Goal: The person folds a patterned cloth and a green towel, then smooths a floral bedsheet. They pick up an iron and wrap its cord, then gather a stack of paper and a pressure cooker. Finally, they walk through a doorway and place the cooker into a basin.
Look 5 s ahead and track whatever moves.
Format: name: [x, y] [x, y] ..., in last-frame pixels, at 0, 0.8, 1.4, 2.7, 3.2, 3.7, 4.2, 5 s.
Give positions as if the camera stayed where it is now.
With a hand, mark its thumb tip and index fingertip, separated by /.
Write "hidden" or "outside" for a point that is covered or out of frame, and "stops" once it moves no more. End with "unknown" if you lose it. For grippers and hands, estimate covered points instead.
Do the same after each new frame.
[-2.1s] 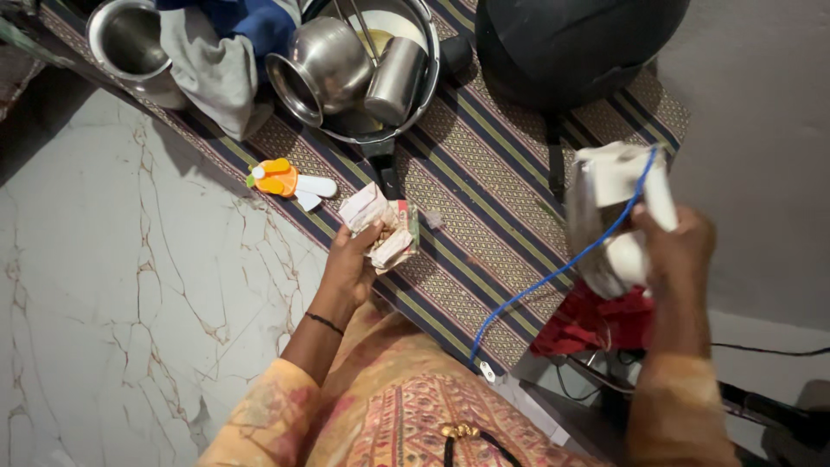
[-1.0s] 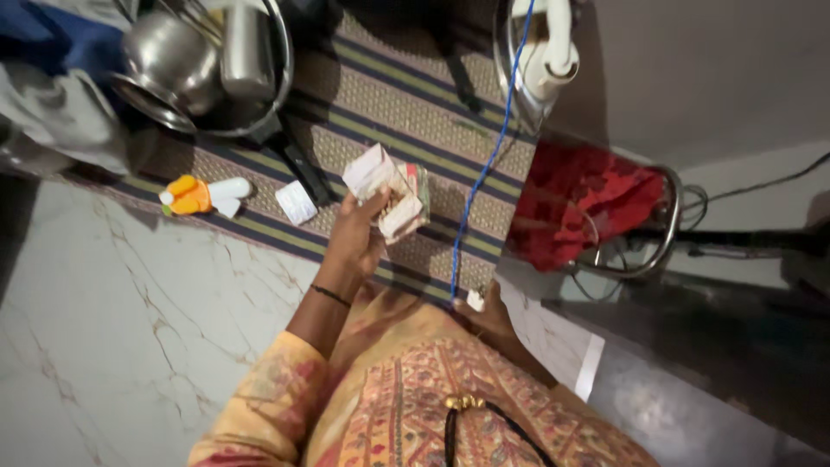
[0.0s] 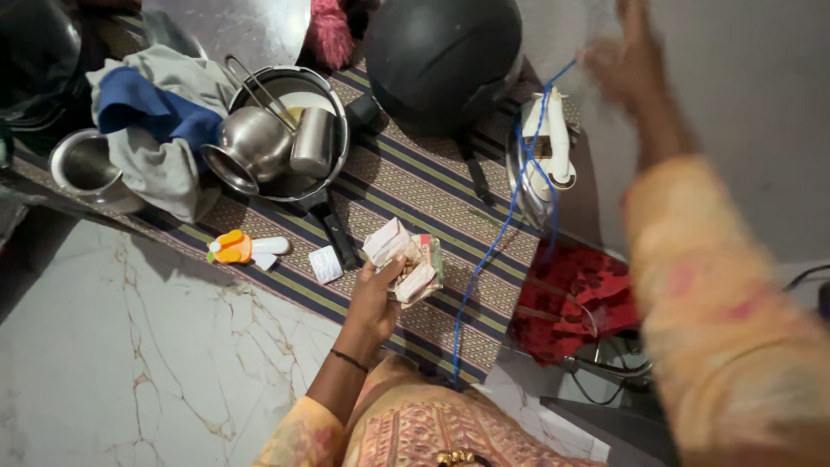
blue iron cord: [508, 214] [498, 225] [483, 227] [655, 118] [553, 52] [537, 73] [530, 111] [504, 124]
stack of paper packets: [403, 262] [436, 276] [455, 289] [408, 234] [348, 244] [363, 253] [356, 265] [320, 295]
left hand: [399, 258]/[400, 244] [434, 273]/[434, 256] [454, 286]/[457, 272] [404, 230]/[409, 215] [343, 239]/[347, 227] [360, 248]/[362, 238] [357, 262]/[356, 247] [317, 294]/[314, 276]
right hand: [590, 23]/outside [505, 317]/[511, 323] [518, 307]/[535, 302] [690, 113]/[674, 116] [568, 44]/[591, 42] [528, 102]/[533, 102] [494, 139]/[500, 129] [407, 247]/[395, 219]

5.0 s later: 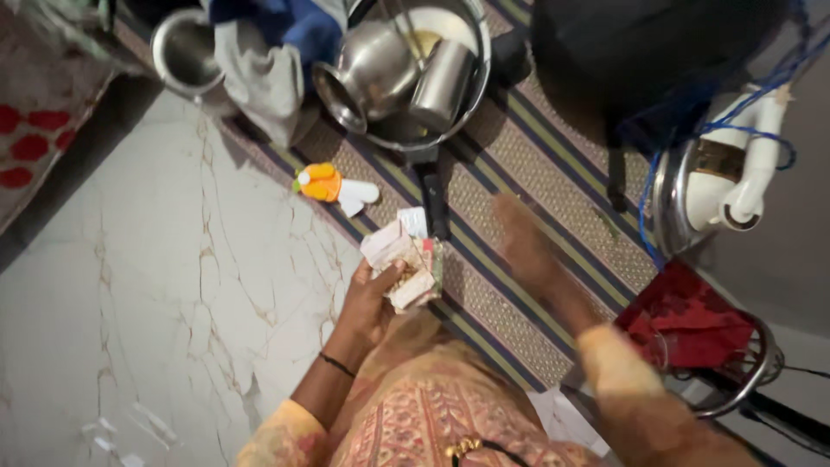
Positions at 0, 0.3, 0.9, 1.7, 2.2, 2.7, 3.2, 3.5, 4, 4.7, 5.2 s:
stack of paper packets: [403, 265] [359, 274] [358, 299] [318, 313] [355, 307] [366, 301] [368, 291] [372, 290] [378, 293] [384, 297] [388, 299]
pill blister pack: [412, 222] [412, 222] [412, 222] [439, 229] [456, 233] [516, 172] [516, 172] [516, 166] [466, 247] [435, 267] [438, 267]
left hand: [401, 264]/[400, 241] [358, 276]/[355, 254] [355, 299]/[350, 274] [310, 317]/[308, 292] [348, 307]/[351, 284] [359, 299]/[360, 277] [363, 291]/[365, 267] [368, 291]/[368, 268] [373, 294]/[374, 270] [378, 297]/[380, 274] [383, 296]/[385, 276]
right hand: [505, 233]/[499, 196] [453, 275]/[460, 224] [442, 310]/[432, 270] [422, 232]/[422, 217] [483, 231]/[479, 227] [410, 346]/[410, 309] [475, 208]/[473, 193] [504, 174]/[525, 162] [482, 236]/[480, 221] [462, 273]/[467, 240] [461, 276]/[467, 244]

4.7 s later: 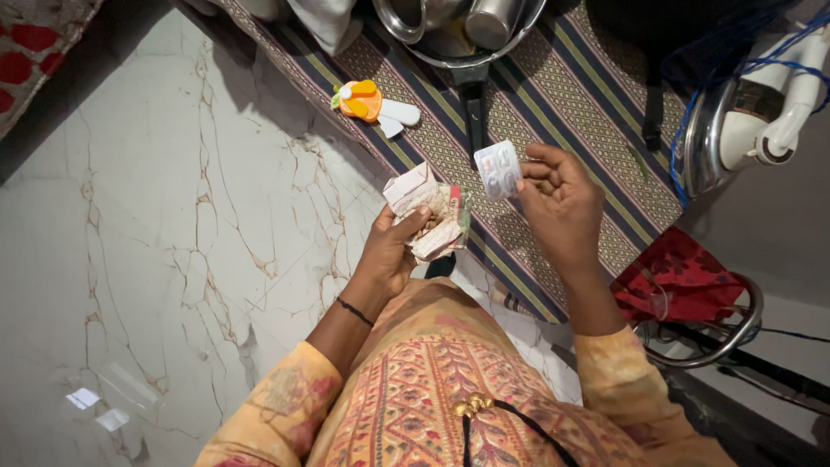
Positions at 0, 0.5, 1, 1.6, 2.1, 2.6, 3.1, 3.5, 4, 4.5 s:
stack of paper packets: [428, 213] [431, 216] [431, 216] [433, 218] [434, 221] [435, 224] [440, 225] [432, 224] [407, 201] [391, 205]
pill blister pack: [498, 170] [496, 175] [506, 179] [527, 179] [549, 177] [547, 182] [560, 191] [570, 124] [585, 108] [585, 108]
pressure cooker with steel utensils: [460, 16] [460, 16] [460, 16] [460, 16] [460, 16] [460, 16] [460, 16] [460, 16] [460, 16] outside
left hand: [425, 210]/[423, 192] [430, 210]/[428, 195] [429, 212]/[429, 194] [431, 215]/[432, 195] [433, 218]/[432, 197] [436, 218]/[435, 196] [439, 221]/[440, 202] [431, 222]/[428, 204] [403, 201]/[402, 181] [388, 204]/[385, 183]
right hand: [521, 181]/[529, 147] [515, 187]/[523, 155] [504, 200]/[524, 144] [529, 193]/[521, 147] [551, 193]/[582, 132] [528, 219]/[588, 143] [528, 223]/[597, 173] [560, 149]/[612, 117] [467, 189]/[475, 168] [523, 85]/[547, 39]

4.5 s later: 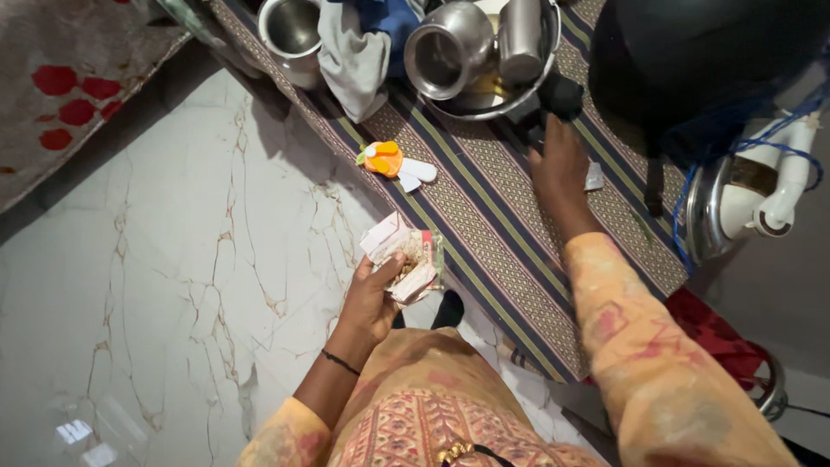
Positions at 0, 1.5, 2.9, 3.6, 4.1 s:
stack of paper packets: [403, 257] [321, 206] [364, 108] [402, 168] [646, 465]
pressure cooker with steel utensils: [488, 49] [463, 45] [484, 42] [509, 256] outside
left hand: [400, 256]/[399, 236] [315, 205]/[316, 186] [357, 97]/[363, 89] [400, 164]/[413, 149] outside/[667, 455]
right hand: [530, 153]/[552, 115] [376, 307]/[371, 295] [510, 135]/[539, 127] [472, 347]/[494, 364] outside

